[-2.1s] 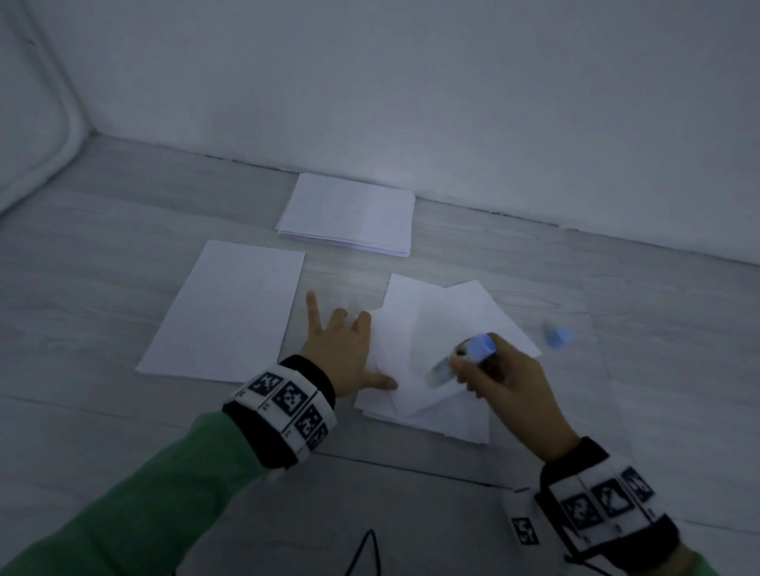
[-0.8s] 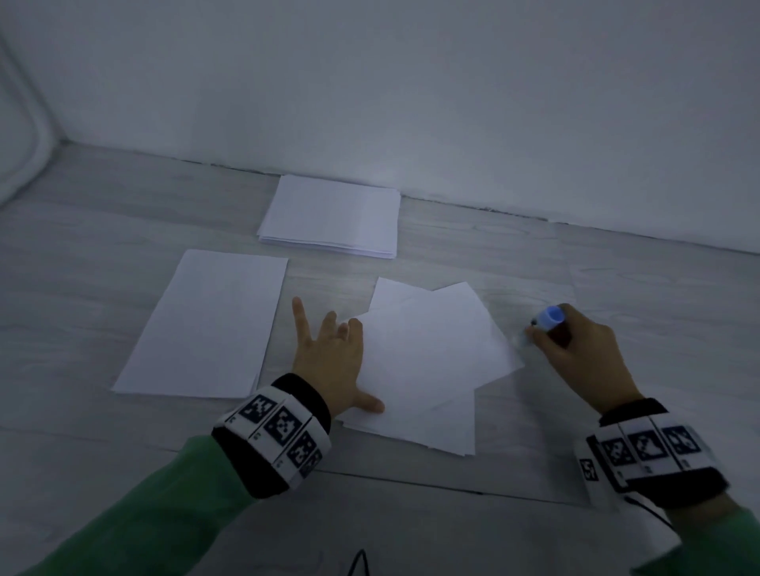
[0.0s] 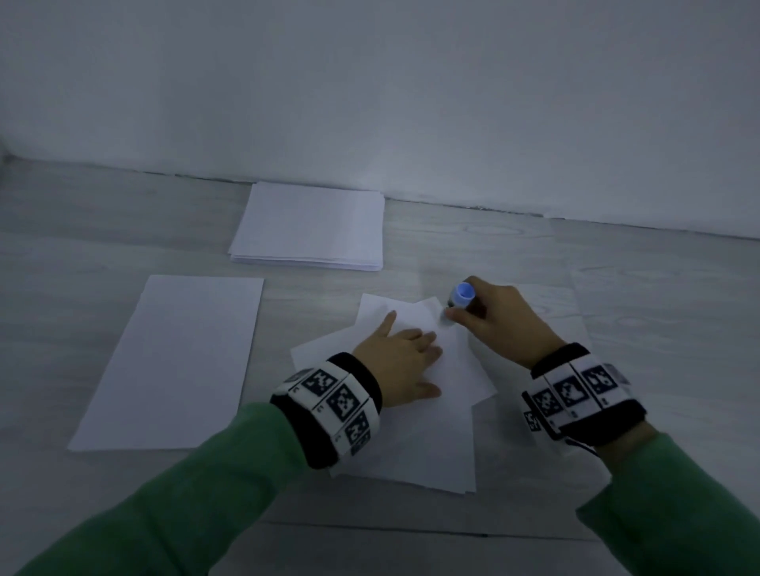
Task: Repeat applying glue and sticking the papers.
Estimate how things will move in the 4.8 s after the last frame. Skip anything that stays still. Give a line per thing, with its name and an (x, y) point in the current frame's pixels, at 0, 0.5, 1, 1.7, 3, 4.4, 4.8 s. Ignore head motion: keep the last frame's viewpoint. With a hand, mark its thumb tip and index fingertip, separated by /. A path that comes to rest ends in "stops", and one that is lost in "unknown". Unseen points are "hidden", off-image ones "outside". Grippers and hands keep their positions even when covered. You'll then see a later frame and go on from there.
glue stick: (458, 300) (522, 374) (583, 370) (582, 407) stops
white paper sheet: (395, 369) (392, 368) (392, 380) (378, 392) (378, 392) hidden hidden
white paper sheet: (178, 359) (178, 359) (178, 359) (178, 359) (282, 284) (387, 370) (387, 371)
left hand: (442, 386)/(442, 341) (444, 391)/(441, 340) (430, 384)/(432, 353) (256, 408)/(267, 357) (99, 177)/(102, 211) (305, 356)/(292, 361) (305, 360)/(292, 361)
right hand: (448, 310)/(461, 307) (503, 383)/(518, 382) (548, 369)/(570, 355) (556, 365)/(626, 316) (370, 312)/(369, 266) (462, 351)/(472, 358) (459, 354)/(468, 360)

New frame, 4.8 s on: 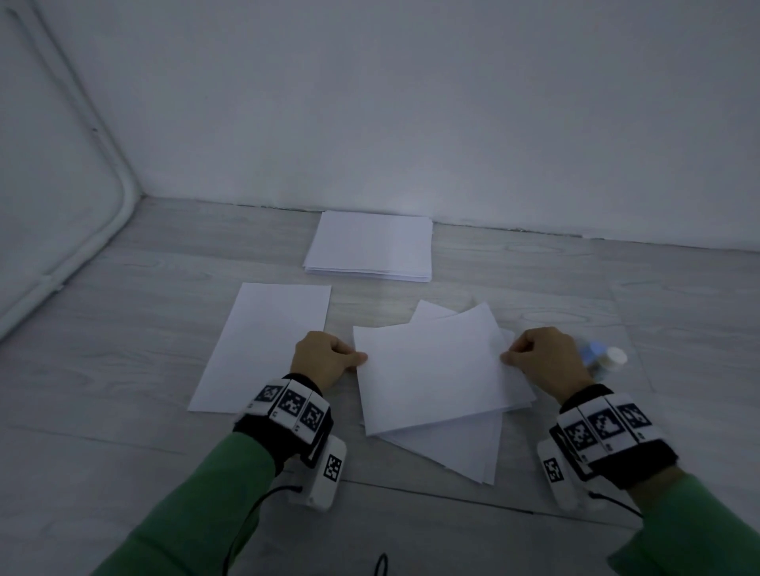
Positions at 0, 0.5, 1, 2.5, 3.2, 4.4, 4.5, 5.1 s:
white paper sheet: (436, 368) (433, 374) (432, 374) (431, 372) (373, 226) (370, 243) stops
white paper sheet: (458, 444) (458, 444) (458, 444) (458, 444) (458, 444) (445, 384) (449, 384) (455, 376)
left hand: (366, 353)/(354, 355) (367, 355)/(353, 356) (424, 408)/(416, 328) (398, 368)/(396, 353) (324, 221)/(316, 214) (400, 386)/(393, 382) (404, 388)/(389, 386) (418, 388)/(402, 358)
right hand: (503, 353)/(512, 359) (498, 359)/(509, 363) (429, 411)/(422, 328) (449, 406)/(460, 322) (437, 235)/(434, 233) (454, 412)/(451, 355) (461, 409)/(454, 351) (473, 404)/(458, 350)

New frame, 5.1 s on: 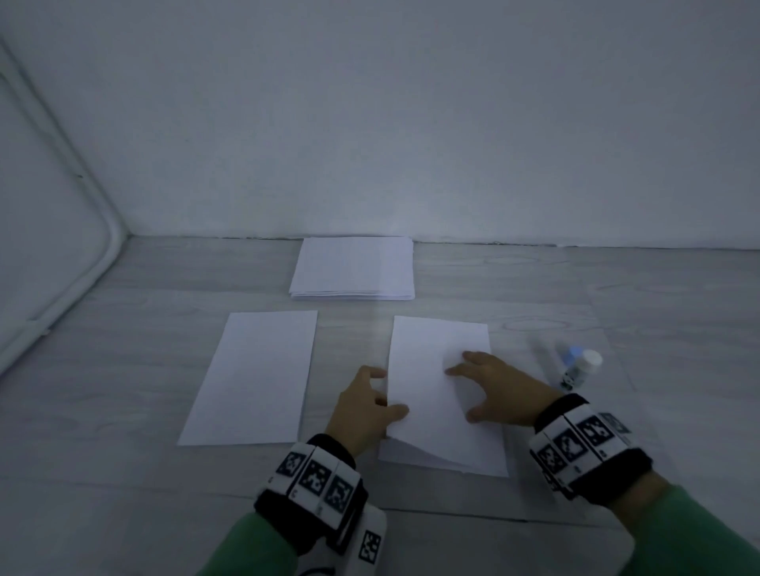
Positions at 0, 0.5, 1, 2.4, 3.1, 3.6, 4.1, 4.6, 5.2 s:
glue stick: (579, 372) (579, 372) (486, 336) (441, 305) (349, 379) (389, 434) (434, 409) (501, 369) (489, 305)
white paper sheet: (442, 390) (417, 388) (420, 389) (426, 391) (434, 383) (434, 383) (426, 387) (421, 391) (425, 395)
left hand: (406, 405)/(389, 376) (360, 365)/(375, 339) (342, 407)/(351, 377) (350, 435)/(357, 393) (334, 399)/(331, 363) (378, 430)/(337, 372) (385, 448)/(343, 370) (387, 448)/(350, 366) (426, 373)/(415, 340)
right hand: (463, 417)/(445, 363) (551, 385)/(633, 331) (476, 345)/(482, 337) (437, 310)/(449, 310) (341, 389)/(355, 383) (379, 444)/(391, 437) (427, 418)/(436, 414) (497, 378)/(505, 377) (480, 313)/(487, 309)

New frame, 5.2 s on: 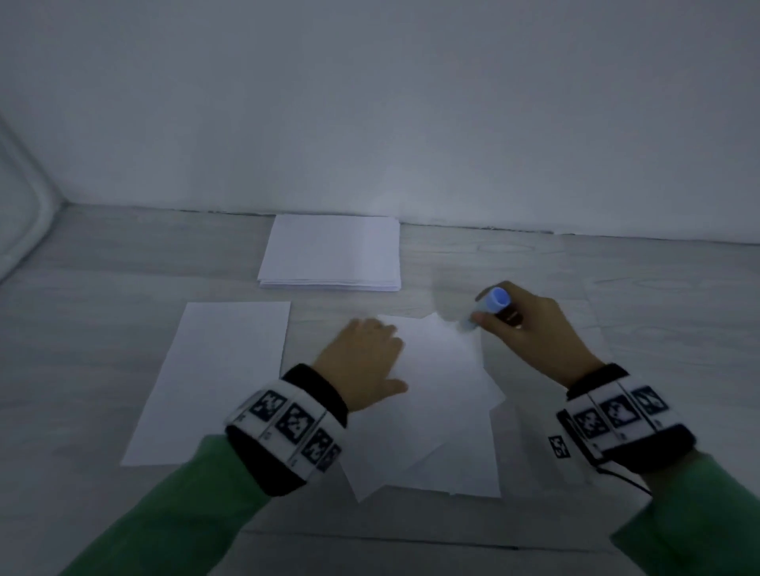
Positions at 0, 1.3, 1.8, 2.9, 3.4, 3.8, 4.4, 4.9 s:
glue stick: (487, 308) (576, 344) (567, 360) stops
white paper sheet: (410, 400) (412, 399) (412, 398) (374, 424) stops
left hand: (412, 382)/(401, 340) (445, 401)/(447, 355) (446, 397)/(446, 354) (273, 452)/(278, 389) (258, 465)/(273, 395) (248, 442)/(274, 393) (238, 423)/(211, 423) (233, 425)/(236, 410)
right hand: (476, 315)/(482, 309) (567, 363)/(561, 333) (551, 369)/(575, 359) (372, 420)/(349, 378) (363, 416)/(347, 372) stops

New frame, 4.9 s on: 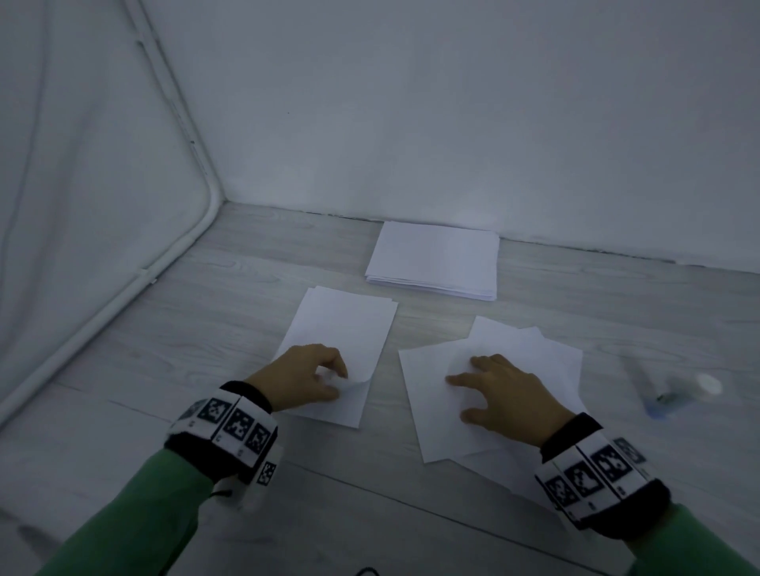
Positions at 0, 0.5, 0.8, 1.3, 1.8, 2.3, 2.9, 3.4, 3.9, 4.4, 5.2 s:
white paper sheet: (336, 344) (393, 289) (470, 312) (483, 379) (489, 389) (489, 394) (480, 394) (484, 395) (482, 397) (479, 395) (434, 249)
left hand: (339, 391)/(343, 380) (364, 265)/(379, 267) (405, 267)/(416, 255) (409, 379)/(403, 390) (410, 387)/(405, 396) (410, 392)/(403, 399) (468, 421)/(455, 337) (445, 447)/(437, 347) (458, 361)/(441, 333) (423, 365)/(415, 345) (378, 245)/(375, 240)
right hand: (453, 409)/(440, 368) (467, 362)/(485, 302) (549, 319)/(532, 314) (560, 373)/(563, 377) (563, 381)/(572, 390) (561, 389)/(567, 393) (483, 425)/(472, 340) (501, 424)/(510, 340) (500, 423)/(517, 337) (501, 423)/(516, 337) (487, 260)/(489, 258)

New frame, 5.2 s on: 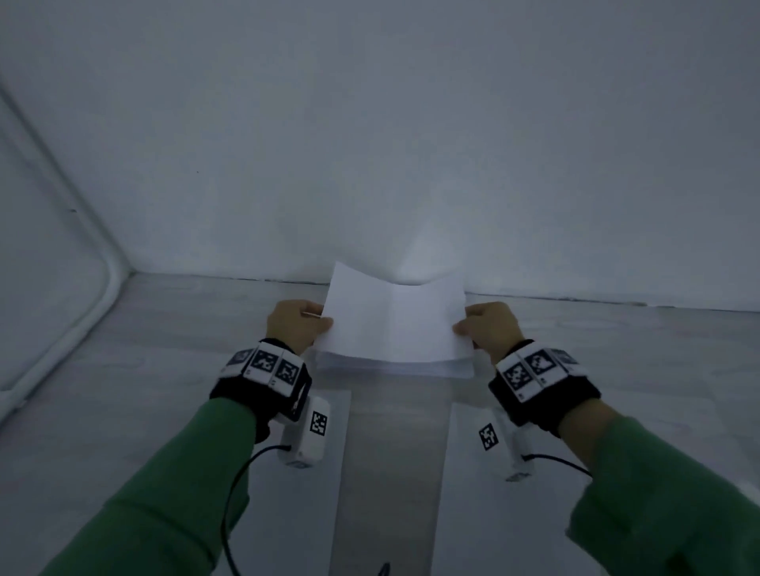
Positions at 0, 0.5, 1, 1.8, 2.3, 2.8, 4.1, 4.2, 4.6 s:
glue stick: (737, 509) (737, 509) (737, 509) (711, 495) (697, 488) (447, 447) (507, 442) (441, 478) (412, 511)
white paper sheet: (499, 511) (499, 511) (483, 476) (448, 460) (458, 453) (472, 455) (481, 458) (483, 455) (493, 450)
left hand: (328, 321)/(323, 313) (350, 341)/(336, 317) (462, 492)/(452, 465) (408, 482)/(421, 450) (421, 470)/(422, 430) outside/(380, 471) outside/(385, 472) outside/(388, 472) outside/(393, 472)
right hand: (458, 329)/(459, 322) (463, 341)/(478, 309) (508, 562)/(501, 455) (683, 485)/outside (684, 500)/(702, 505) (428, 464)/(445, 446) (486, 460)/(505, 452) (426, 498)/(444, 479) (391, 532)/(418, 526)

